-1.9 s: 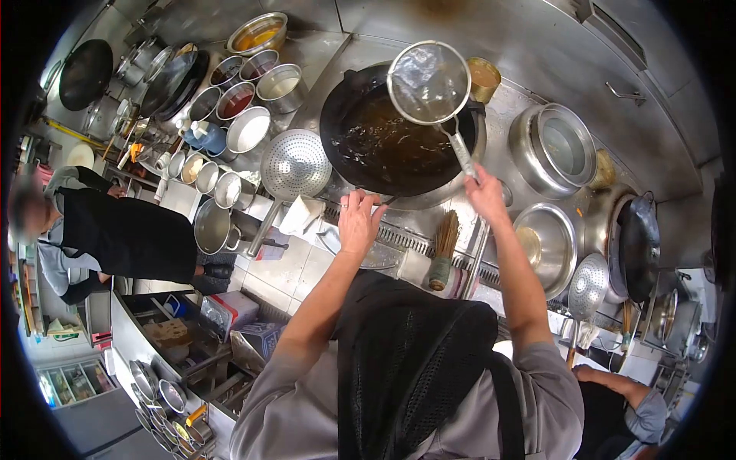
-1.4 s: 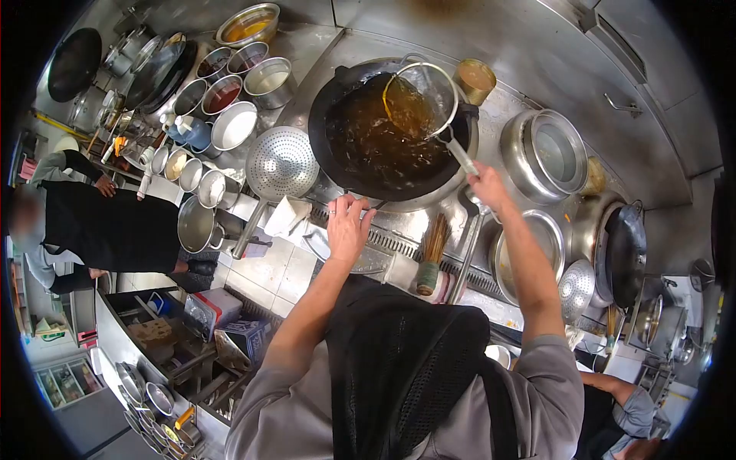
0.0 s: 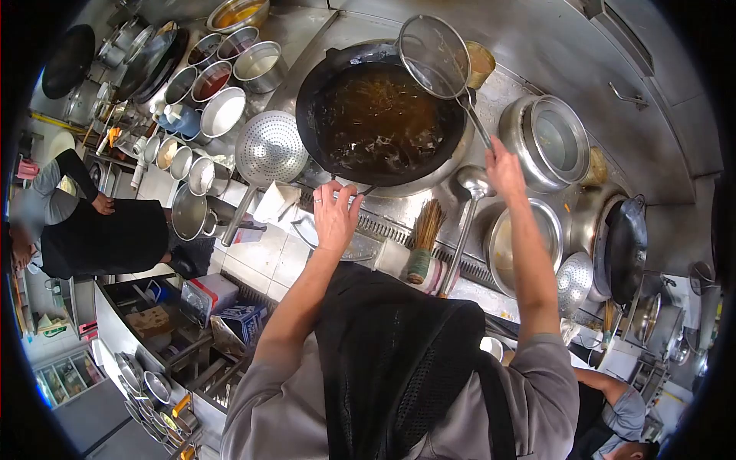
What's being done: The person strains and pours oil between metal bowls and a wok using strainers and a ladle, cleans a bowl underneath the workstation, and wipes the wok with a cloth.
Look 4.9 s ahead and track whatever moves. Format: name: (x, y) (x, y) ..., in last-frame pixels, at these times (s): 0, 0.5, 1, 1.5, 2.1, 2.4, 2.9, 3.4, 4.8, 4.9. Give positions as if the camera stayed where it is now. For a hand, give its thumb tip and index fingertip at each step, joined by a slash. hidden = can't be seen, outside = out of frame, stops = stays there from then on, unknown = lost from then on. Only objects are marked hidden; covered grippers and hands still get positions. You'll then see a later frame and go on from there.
fine wire mesh strainer: (434, 56) (414, 116) (368, 129) (372, 108) (411, 93) (424, 89) (517, 58) (515, 65) (530, 229) (528, 240)
left hand: (359, 198)/(353, 192) (358, 197)/(353, 192) (359, 200)/(353, 191) (361, 199)/(355, 193) (362, 200)/(357, 193) (362, 200)/(356, 193) (361, 200)/(357, 193) (363, 199)/(358, 193) (271, 204)/(262, 186) (273, 205)/(263, 185)
right hand: (489, 154)/(491, 138) (486, 193)/(484, 176) (435, 215)/(430, 211) (426, 207)/(419, 196) (443, 200)/(439, 187) (449, 197)/(445, 185) (509, 165)/(516, 151) (524, 155)/(527, 146) (466, 302)/(468, 296) (463, 306)/(466, 300)

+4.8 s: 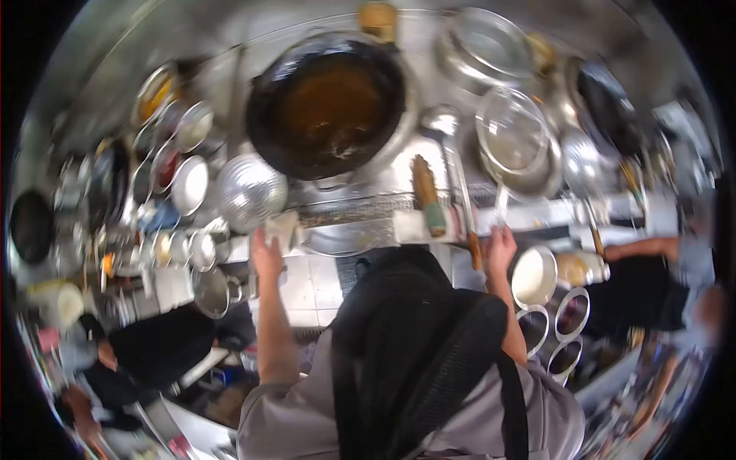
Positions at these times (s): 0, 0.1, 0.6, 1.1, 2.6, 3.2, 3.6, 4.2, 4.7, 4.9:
fine wire mesh strainer: (512, 130) (516, 140) (521, 157) (521, 157) (521, 157) (521, 157) (525, 153) stops
long steel ladle with wooden grip: (457, 170) (457, 170) (457, 170) (457, 170) (469, 132) (449, 168) (449, 168) (445, 169) (458, 147) (458, 117)
folded white cloth: (283, 231) (283, 231) (282, 242) (310, 211) (324, 189) (328, 190) (326, 189) (324, 189) (323, 191) (321, 196)
left hand: (275, 238)/(259, 228) (277, 239)/(259, 227) (283, 234)/(272, 223) (285, 197)/(308, 190) (328, 179)/(332, 177) (329, 180)/(331, 177) (328, 179)/(330, 176) (329, 178)/(331, 176) (329, 185)/(330, 180) (326, 185)/(326, 182)
right hand: (494, 227)/(494, 221) (494, 232)/(493, 226) (508, 238)/(523, 230) (462, 217)/(476, 206) (461, 209)/(474, 208) (516, 230)/(538, 220) (490, 250)/(502, 243) (442, 246)/(460, 225) (450, 223)/(458, 207) (450, 202)/(459, 208)

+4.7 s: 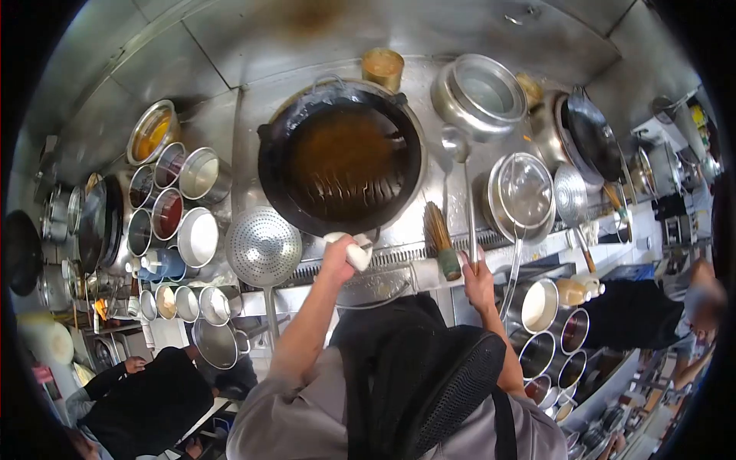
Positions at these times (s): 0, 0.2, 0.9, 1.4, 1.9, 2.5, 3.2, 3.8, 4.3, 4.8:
large black wok: (340, 163) (338, 163) (339, 180) (343, 199) (350, 207) (385, 186) (474, 163) (502, 158) (507, 155) (511, 153)
long steel ladle with wooden grip: (469, 198) (473, 172) (407, 116) (394, 134) (401, 140) (441, 125) (516, 121) (535, 126) (537, 124) (541, 126)
folded white cloth: (352, 250) (350, 253) (347, 273) (348, 296) (357, 302) (376, 292) (439, 262) (469, 249) (473, 246) (478, 243)
left hand: (354, 242)/(355, 237) (351, 242)/(350, 239) (350, 264)/(347, 257) (352, 289)/(350, 280) (359, 294)/(356, 285) (380, 280)/(373, 271) (442, 252)/(437, 247) (472, 237)/(469, 234) (478, 235)/(475, 230) (484, 233)/(479, 225)
right hand: (467, 269)/(472, 253) (471, 252)/(477, 256) (421, 166)/(426, 172) (417, 183)/(423, 179) (428, 186)/(435, 181) (467, 169)/(472, 165) (536, 160)/(548, 165) (551, 158)/(561, 163) (555, 158)/(560, 159) (558, 157)/(565, 162)

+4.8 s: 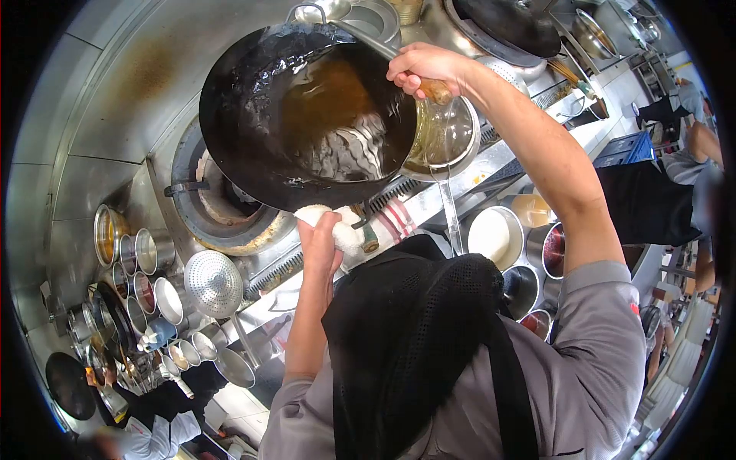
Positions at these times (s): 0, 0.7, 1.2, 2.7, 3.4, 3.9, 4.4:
fine wire mesh strainer: (443, 132) (443, 132) (443, 132) (443, 132) (443, 132) (443, 132) (429, 123)
large black wok: (308, 117) (314, 110) (316, 105) (391, 83) (239, 178) (228, 181) (225, 179)
long steel ladle with wooden grip: (373, 44) (384, 41) (390, 39) (515, 72) (334, 120) (358, 166) (357, 171)
folded white cloth: (333, 228) (341, 220) (344, 218) (354, 183) (261, 276) (257, 267) (254, 320)
left hand: (336, 214)/(329, 206) (343, 204)/(332, 193) (347, 202)/(336, 189) (376, 199)/(342, 167) (257, 269)/(254, 264) (238, 251)/(251, 250) (252, 317)/(243, 306)
right hand: (389, 74)/(401, 76) (398, 72)/(406, 73) (405, 69)/(417, 71) (522, 119)/(536, 136) (359, 192)/(364, 174) (374, 233)/(383, 215) (444, 238)/(458, 218)

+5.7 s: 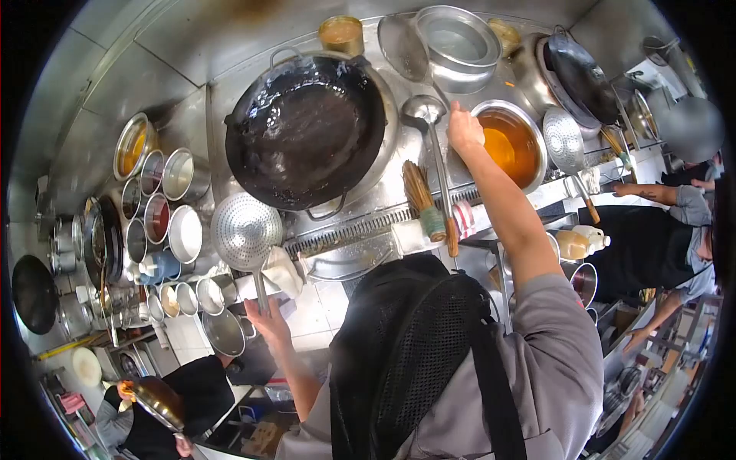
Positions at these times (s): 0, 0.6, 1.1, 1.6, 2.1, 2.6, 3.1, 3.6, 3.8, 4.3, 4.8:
fine wire mesh strainer: (404, 47) (307, 135) (299, 120) stops
wide steel bowl of golden oil: (135, 146) (135, 146) (135, 146) (135, 146) (135, 146) (134, 148) (139, 144) (147, 137) (147, 136) (132, 125) (168, 99)
left hand: (272, 301)/(246, 300) (315, 260)/(294, 243) (225, 241)/(202, 239) (289, 264)/(282, 250) (109, 188)/(108, 183) (108, 195)/(107, 194) (116, 183)/(115, 185) (126, 169)/(125, 170) (125, 168)/(123, 169) (106, 165)/(104, 167) (122, 148)/(120, 147)
right hand: (455, 118)/(456, 107) (300, 224)/(304, 228) (431, 195)/(425, 186) (392, 114)/(385, 103) (149, 176)/(153, 170) (136, 158)/(138, 157) (143, 148)/(144, 146) (142, 137)/(145, 132) (140, 134)/(144, 126) (124, 125)/(128, 116) (154, 91)/(162, 81)

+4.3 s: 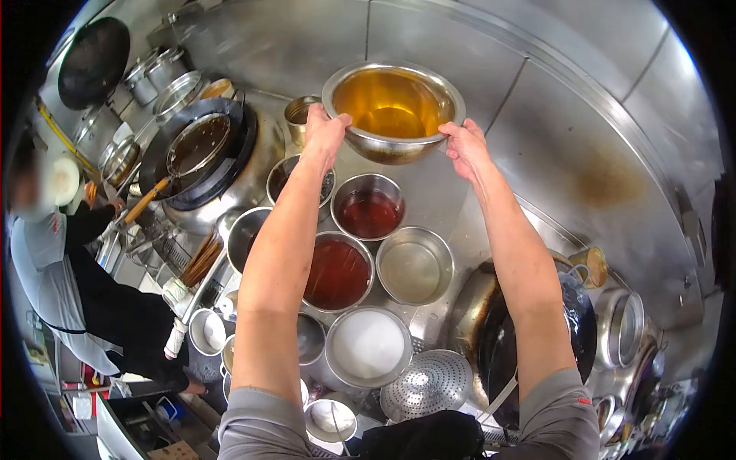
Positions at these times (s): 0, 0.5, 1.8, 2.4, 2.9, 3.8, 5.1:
wide steel bowl of golden oil: (393, 108) (526, 203) (609, 389) (611, 381) (610, 377) (614, 366) (636, 346)
left hand: (348, 118)/(334, 109) (534, 254)/(516, 227) (599, 428)/(592, 419) (595, 418)/(590, 422) (593, 417)/(582, 412) (602, 415)/(585, 412) outside
right hand: (441, 126)/(453, 124) (615, 269)/(622, 270) (641, 414)/(644, 416) (646, 405)/(649, 406) (646, 398)/(648, 401) (654, 381)/(656, 384) (678, 367)/(682, 372)

